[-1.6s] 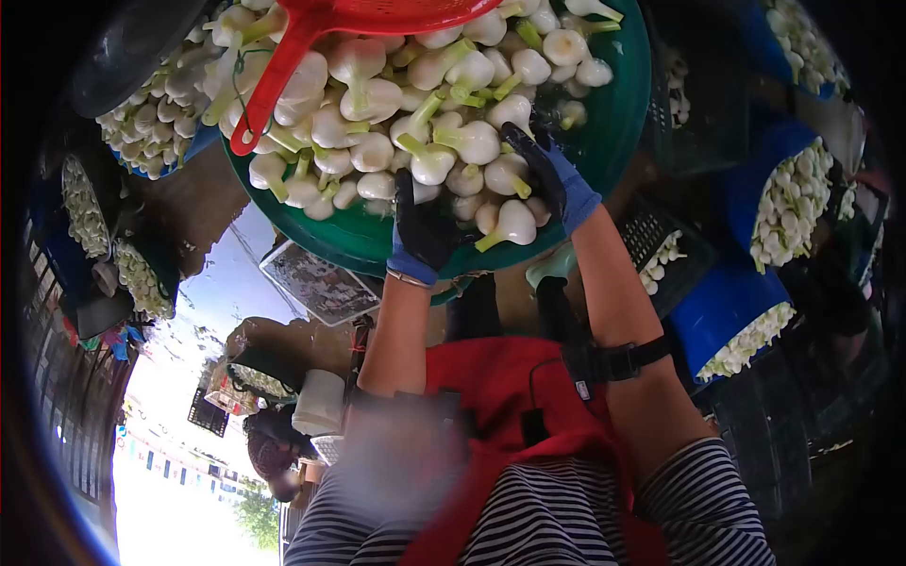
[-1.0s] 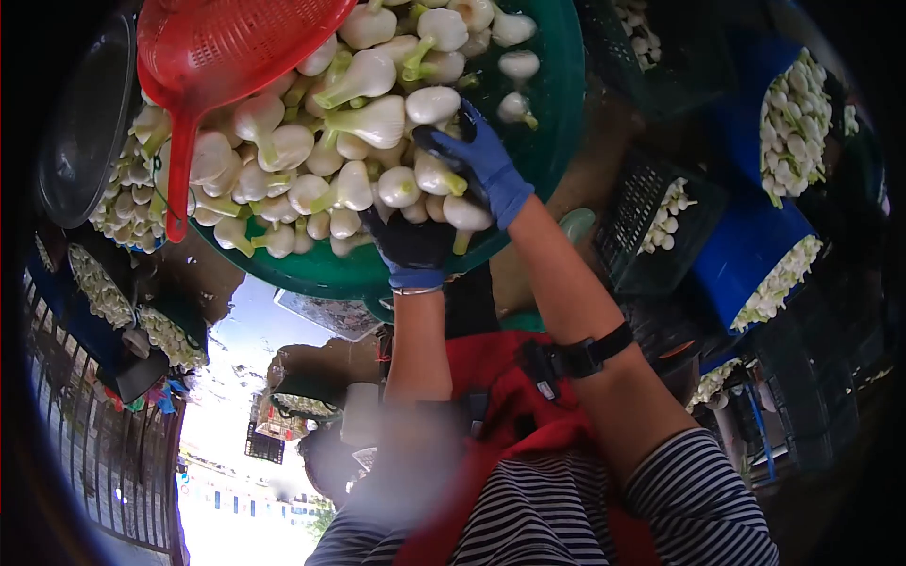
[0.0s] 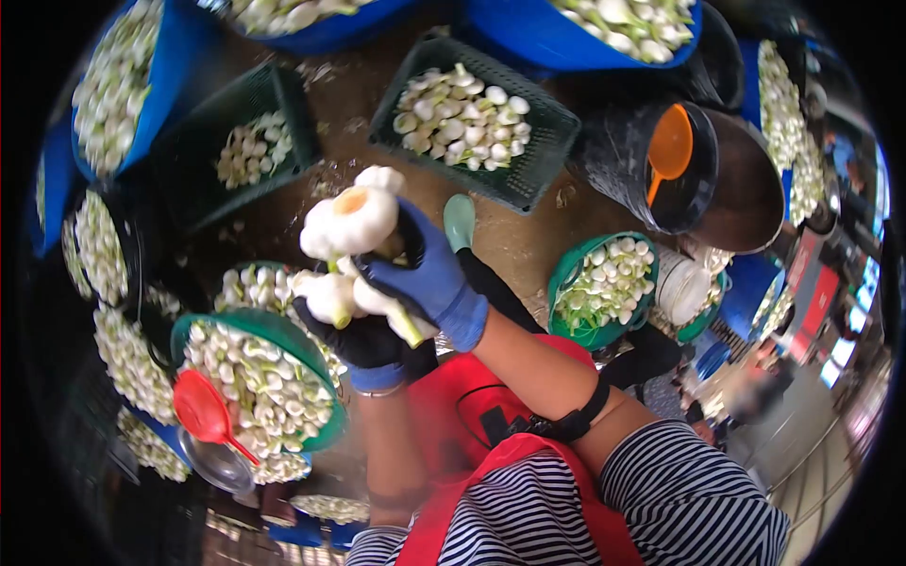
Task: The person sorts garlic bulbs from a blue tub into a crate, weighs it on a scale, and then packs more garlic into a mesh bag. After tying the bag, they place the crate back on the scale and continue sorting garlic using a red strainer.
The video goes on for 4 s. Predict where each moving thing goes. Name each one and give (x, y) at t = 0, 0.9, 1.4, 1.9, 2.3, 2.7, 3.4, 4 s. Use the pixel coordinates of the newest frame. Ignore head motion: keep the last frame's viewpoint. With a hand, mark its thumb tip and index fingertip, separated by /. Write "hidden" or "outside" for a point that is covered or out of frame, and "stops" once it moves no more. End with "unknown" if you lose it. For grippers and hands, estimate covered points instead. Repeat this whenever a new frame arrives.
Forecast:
left hand: (303, 303)/(318, 297) (465, 104)/(438, 89) outside outside outside outside outside outside
right hand: (361, 271)/(372, 206) (605, 131)/(620, 111) (609, 23)/(635, 24) (599, 25)/(626, 24) (598, 25)/(625, 24) (602, 24)/(627, 26) (597, 22)/(624, 24) outside/(601, 10)

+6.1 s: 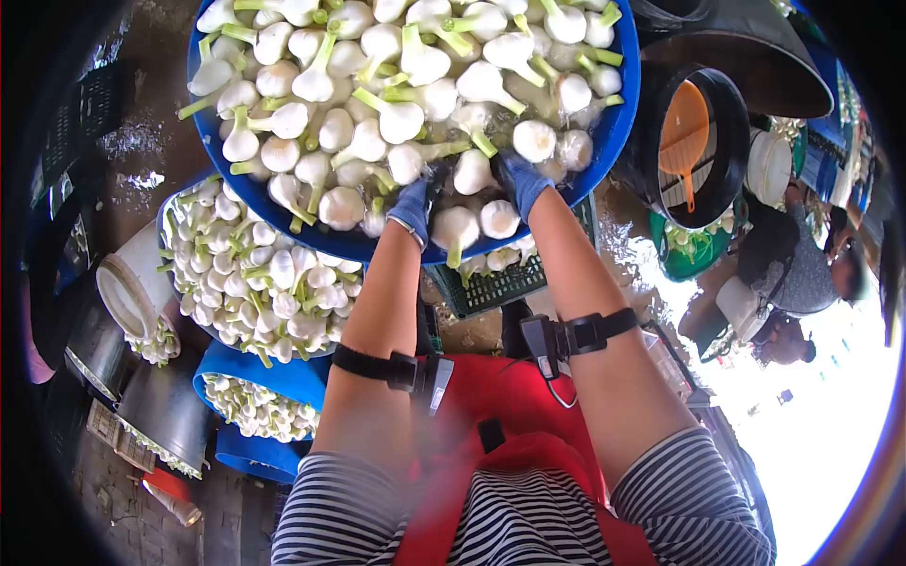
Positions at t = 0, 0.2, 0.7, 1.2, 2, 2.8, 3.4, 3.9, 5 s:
handful of white garlic bulbs: (470, 198) (485, 217) (545, 293) hidden hidden hidden hidden hidden hidden
handful of white garlic bulbs: hidden hidden hidden hidden (520, 120) (550, 171) hidden hidden hidden
garlic bulb with green stem: hidden hidden hidden hidden hidden hidden hidden (407, 141) (414, 239)
left hand: (448, 175)/(455, 160) (448, 173)/(452, 158) (527, 349)/(517, 300) (510, 159)/(441, 96) (509, 168)/(465, 122) (447, 209)/(461, 183) (495, 183)/(480, 128) (386, 162)/(395, 149) (415, 256)/(386, 225)
right hand: (486, 145)/(472, 142) (508, 154)/(500, 149) (572, 322)/(574, 281) (506, 106)/(534, 50) (545, 86)/(557, 39) (587, 192)/(595, 115) (602, 128)/(597, 83) (544, 102)/(554, 79) (502, 233)/(479, 227)

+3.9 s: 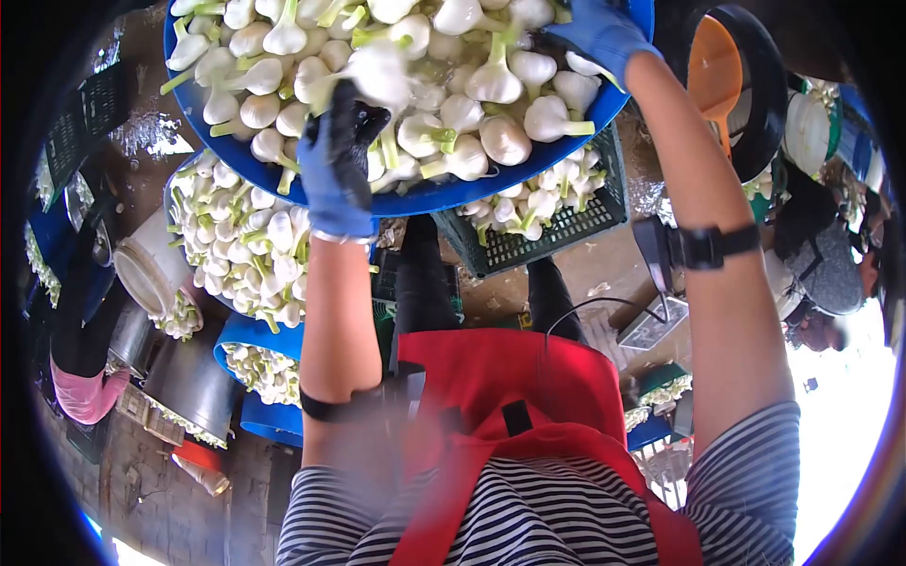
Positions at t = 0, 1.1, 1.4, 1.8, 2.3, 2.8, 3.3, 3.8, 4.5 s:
garlic bulb with green stem: (377, 74) (388, 180) (387, 240) (493, 244) (503, 268) hidden hidden hidden hidden
handful of white garlic bulbs: hidden (517, 171) (545, 257) hidden hidden hidden hidden hidden hidden
left hand: (351, 98)/(366, 86) (387, 199)/(357, 167) (370, 251)/(378, 223) (476, 265)/(479, 243) (471, 268)/(462, 260) (395, 249)/(366, 218) (472, 139)/(452, 112) (478, 131)/(469, 108) (481, 264)/(447, 228)
right hand: (541, 25)/(554, 3) (495, 168)/(471, 164) (540, 260)/(527, 192) (497, 234)/(488, 188) (504, 295)/(501, 254) (568, 256)/(572, 197) (532, 128)/(535, 76) (503, 49)/(525, 24) (467, 89)/(453, 77)

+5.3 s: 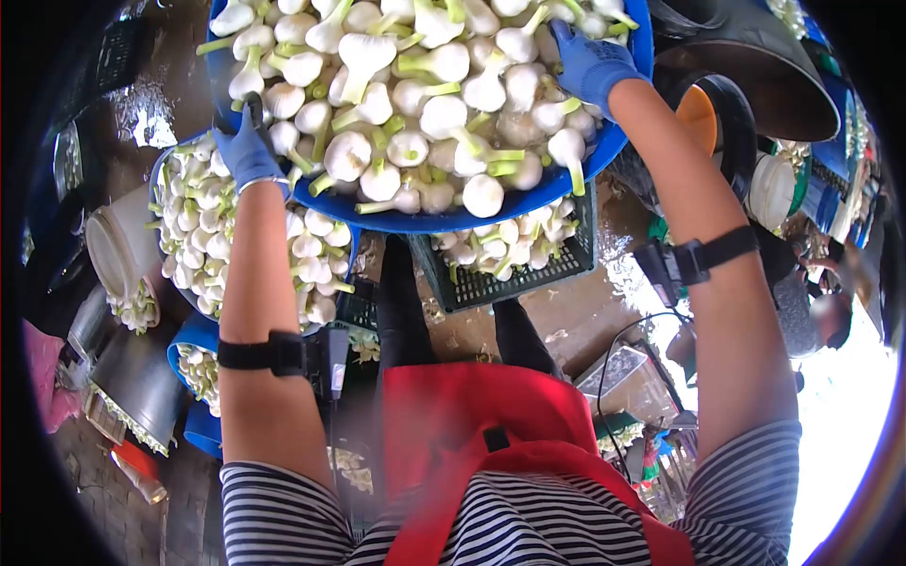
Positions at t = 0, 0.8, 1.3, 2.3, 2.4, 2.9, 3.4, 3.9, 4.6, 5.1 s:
handful of white garlic bulbs: hidden hidden hidden hidden hidden (611, 64) (577, 47) (528, 104) hidden hidden
right hand: (564, 70)/(556, 24) (615, 226)/(599, 167) (488, 154)/(498, 111) (535, 102)/(557, 104) (533, 104)/(556, 100) (602, 25)/(595, 14) (546, 17)/(541, 26) (545, 86)/(534, 63) outside outside

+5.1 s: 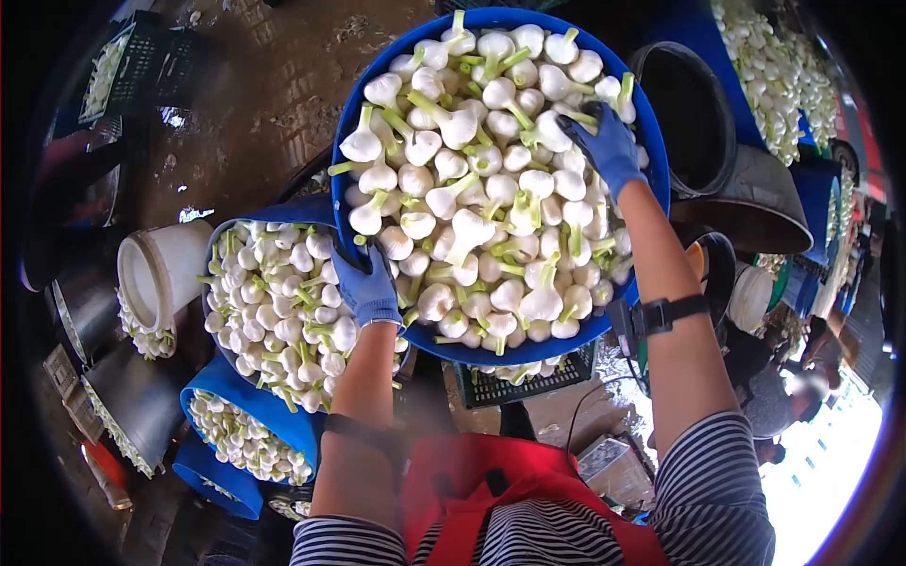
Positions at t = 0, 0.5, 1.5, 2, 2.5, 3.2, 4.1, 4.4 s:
handful of white garlic bulbs: hidden hidden (559, 130) (585, 304) hidden hidden hidden hidden
handful of white garlic bulbs: hidden hidden hidden hidden hidden (552, 117) (559, 266) (589, 311)
left hand: (372, 246)/(337, 238) (372, 251)/(340, 236) (372, 251)/(342, 234) (373, 244)/(341, 234) (371, 244)/(343, 234) (370, 249)/(340, 237) (526, 127)/(522, 86) (539, 133)/(523, 83)
right hand: (564, 124)/(591, 105) (493, 57)/(497, 22) (516, 107)/(523, 109) (579, 307)/(577, 264) (599, 315)/(589, 280) (529, 134)/(562, 99) (544, 275)/(581, 250) (577, 315)/(603, 283)

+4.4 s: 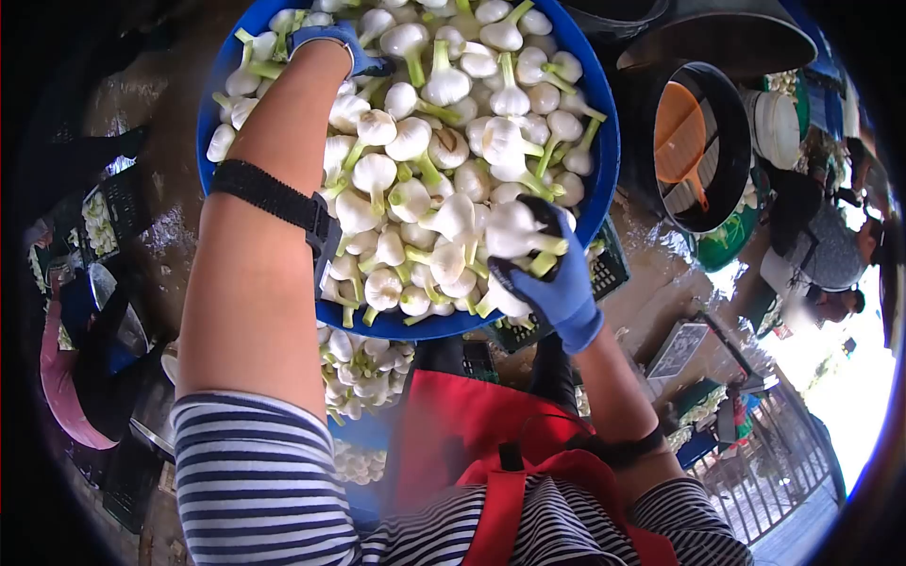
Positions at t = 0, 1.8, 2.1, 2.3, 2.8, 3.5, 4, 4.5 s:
handful of white garlic bulbs: (515, 248) (576, 339) hidden hidden hidden hidden hidden hidden
left hand: (381, 68)/(340, 33) (555, 377)/(541, 335) (434, 320)/(410, 306) (450, 293)/(384, 282) (435, 259)/(423, 257) (451, 299)/(432, 282) (422, 284)/(412, 259) (437, 207)/(420, 149)
right hand: (495, 262)/(525, 201) (589, 342)/(579, 309) (626, 243)/(630, 180) (546, 91)/(569, 59) (528, 92)/(536, 63) (555, 157)/(577, 126) (521, 157)/(527, 124) (546, 161)/(538, 130)

